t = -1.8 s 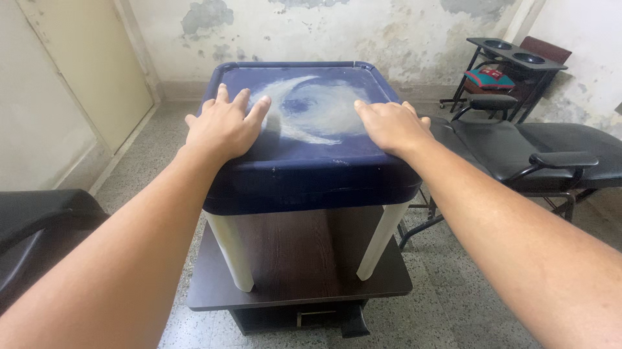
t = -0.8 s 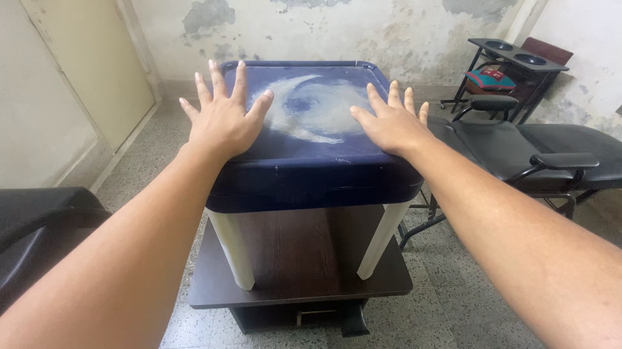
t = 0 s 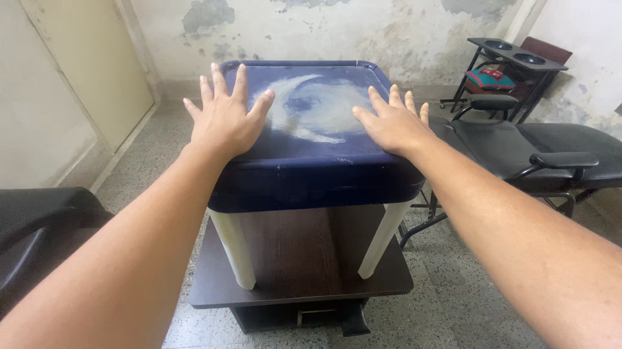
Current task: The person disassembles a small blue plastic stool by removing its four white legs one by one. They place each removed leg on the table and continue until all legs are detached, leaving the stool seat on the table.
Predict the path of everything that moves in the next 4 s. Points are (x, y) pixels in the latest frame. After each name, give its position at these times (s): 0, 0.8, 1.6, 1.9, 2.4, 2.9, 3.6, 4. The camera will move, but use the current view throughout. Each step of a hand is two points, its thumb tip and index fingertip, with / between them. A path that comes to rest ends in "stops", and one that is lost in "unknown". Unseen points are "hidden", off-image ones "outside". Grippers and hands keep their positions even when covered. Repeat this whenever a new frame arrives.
blue plastic stool: (310, 135) (320, 131) (296, 119) (295, 129) (294, 124) (302, 120) (297, 117) (295, 116)
white stool leg: hidden hidden hidden hidden hidden (362, 207) (370, 194) (365, 204)
left hand: (270, 95)/(239, 66) (244, 121)/(244, 115) (185, 83)/(177, 100) (176, 87)/(170, 107) (274, 123)/(249, 113) (238, 126)/(222, 135) (222, 129)/(222, 133) (196, 113)/(205, 122)
right hand: (355, 110)/(373, 87) (414, 98)/(436, 91) (383, 132)/(385, 156) (384, 118)/(368, 142) (381, 102)/(365, 118) (348, 112)/(332, 127) (394, 107)/(382, 115) (383, 117)/(374, 120)

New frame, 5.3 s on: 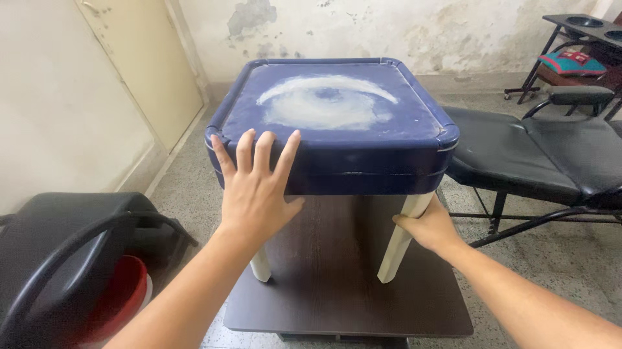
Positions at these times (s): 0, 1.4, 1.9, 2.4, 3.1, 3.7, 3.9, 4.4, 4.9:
blue plastic stool: (328, 124) (329, 129) (323, 129) (323, 145) (315, 156) (343, 143) (350, 151) (346, 188) (330, 198)
white stool leg: (402, 238) (413, 247) (409, 245) (412, 260) (412, 256) (512, 133) (532, 116) (500, 101) (474, 128)
left hand: (297, 204)/(293, 136) (288, 210)/(289, 150) (286, 201)/(291, 142) (304, 222)/(307, 161) (226, 166)/(226, 179) (246, 193)/(272, 205) (275, 214)/(309, 228) (321, 246)/(328, 257) (268, 182)/(270, 184)
right hand: (397, 217)/(411, 195) (404, 223)/(430, 203) (395, 212)/(387, 207) (404, 130)/(373, 147) (396, 149)/(381, 152) (409, 91)/(412, 85) (399, 92)/(412, 96) (356, 179)/(429, 141) (343, 224)/(409, 180)

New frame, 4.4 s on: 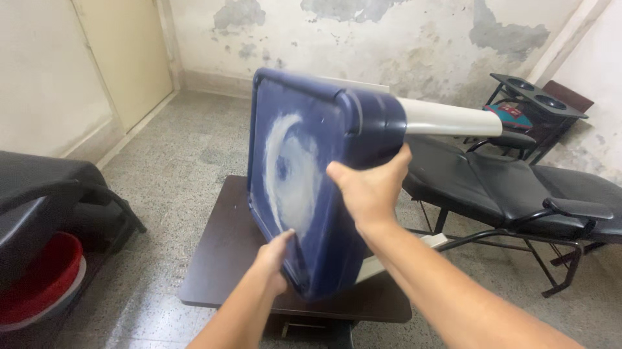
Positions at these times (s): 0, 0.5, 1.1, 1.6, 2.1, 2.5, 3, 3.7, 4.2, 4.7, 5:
blue plastic stool: (321, 179) (307, 183) (288, 164) (277, 162) (281, 161) (284, 155) stops
white stool leg: (451, 119) (431, 136) (409, 176) (401, 196) (390, 202) (380, 204) (379, 198) (387, 195) (388, 198) stops
left hand: (290, 234)/(294, 247) (253, 162)/(252, 167) (313, 168)/(275, 149) (305, 172)/(257, 140) (287, 163)/(255, 133) (271, 202)/(257, 131) (268, 200)/(258, 129) (274, 200)/(265, 129) stops
right hand: (334, 165)/(396, 142) (317, 207)/(377, 173) (264, 231)/(324, 206) (270, 265)/(302, 207) (309, 211)/(310, 190) (345, 217)/(335, 167) (345, 208)/(341, 181) (356, 208)/(347, 180) (356, 212)/(349, 182) (342, 217)/(339, 175) (309, 202)/(308, 167)

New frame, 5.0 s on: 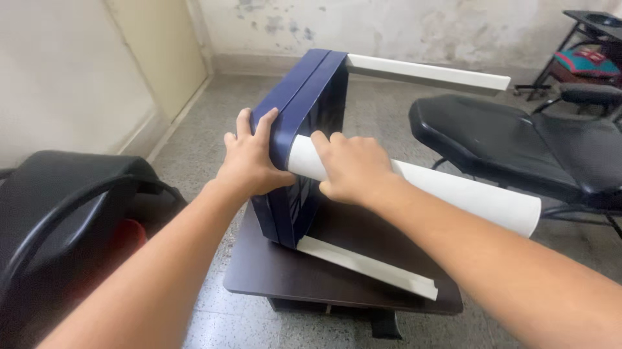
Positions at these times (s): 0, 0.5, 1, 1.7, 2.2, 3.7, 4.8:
white stool leg: (414, 186) (419, 184) (418, 184) (420, 188) (426, 180) (429, 249) (357, 228)
left hand: (291, 183)/(274, 107) (292, 186)/(278, 109) (291, 184)/(281, 110) (295, 186)/(286, 111) (296, 186)/(287, 112) (298, 184)/(284, 111) (371, 226)/(354, 226)
right hand: (327, 186)/(324, 148) (333, 185)/(329, 150) (334, 185)/(328, 152) (336, 182)/(337, 148) (345, 184)/(340, 151) (372, 208)/(387, 167) (367, 263)/(363, 245)

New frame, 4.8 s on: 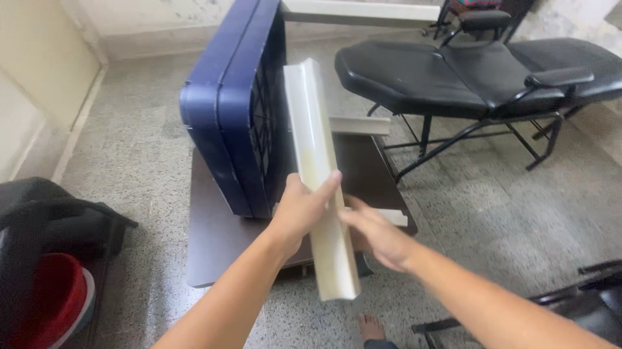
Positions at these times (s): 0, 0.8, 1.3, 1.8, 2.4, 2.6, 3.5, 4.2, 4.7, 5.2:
white stool leg: (321, 179) (376, 185) (350, 195) (333, 187) (136, 197) (179, 226) (219, 220) (215, 208) (215, 204) (207, 212)
left hand: (334, 172)/(318, 180) (225, 139)/(177, 73) (272, 139)/(211, 75) (259, 177)/(239, 154) (159, 233)/(164, 228) (173, 227)/(174, 239) (218, 230)/(206, 224) (233, 238)/(208, 220) (235, 222)/(209, 205) (271, 193)/(215, 174)
right hand: (339, 209)/(331, 195) (379, 211)/(370, 210) (355, 222)/(348, 218) (334, 234)/(328, 220) (273, 260)/(266, 234) (296, 249)/(290, 231) (335, 226)/(329, 220) (326, 227)/(320, 220) (324, 220)/(317, 213) (318, 219)/(304, 187)

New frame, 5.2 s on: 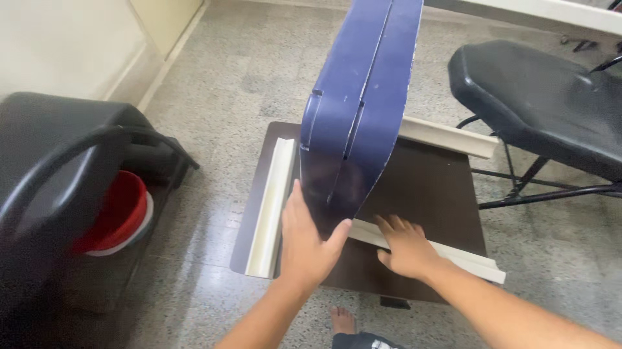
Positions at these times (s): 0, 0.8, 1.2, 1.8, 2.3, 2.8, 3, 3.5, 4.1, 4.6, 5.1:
blue plastic stool: (355, 116) (371, 96) (371, 98) (370, 76) (367, 101) (356, 119) (356, 123) (359, 127) (354, 128) (392, 115) (411, 103)
left hand: (347, 222)/(293, 180) (394, 122)/(310, 57) (401, 132)/(315, 75) (386, 178)/(292, 109) (381, 225)/(294, 158) (356, 244)/(296, 208) (354, 236)/(300, 209) (314, 140)/(295, 110) (368, 161)/(340, 103) (390, 126)/(344, 99) (373, 120)/(334, 90)
right hand: (378, 253)/(374, 211) (408, 101)/(384, 100) (399, 9)/(375, 22) (384, 14)/(373, 5) (381, 44)/(383, 21) (358, 142)/(364, 114) (354, 171)/(359, 148) (352, 205)/(347, 189) (353, 239)/(374, 186) (423, 186)/(439, 133) (459, 188)/(434, 130)

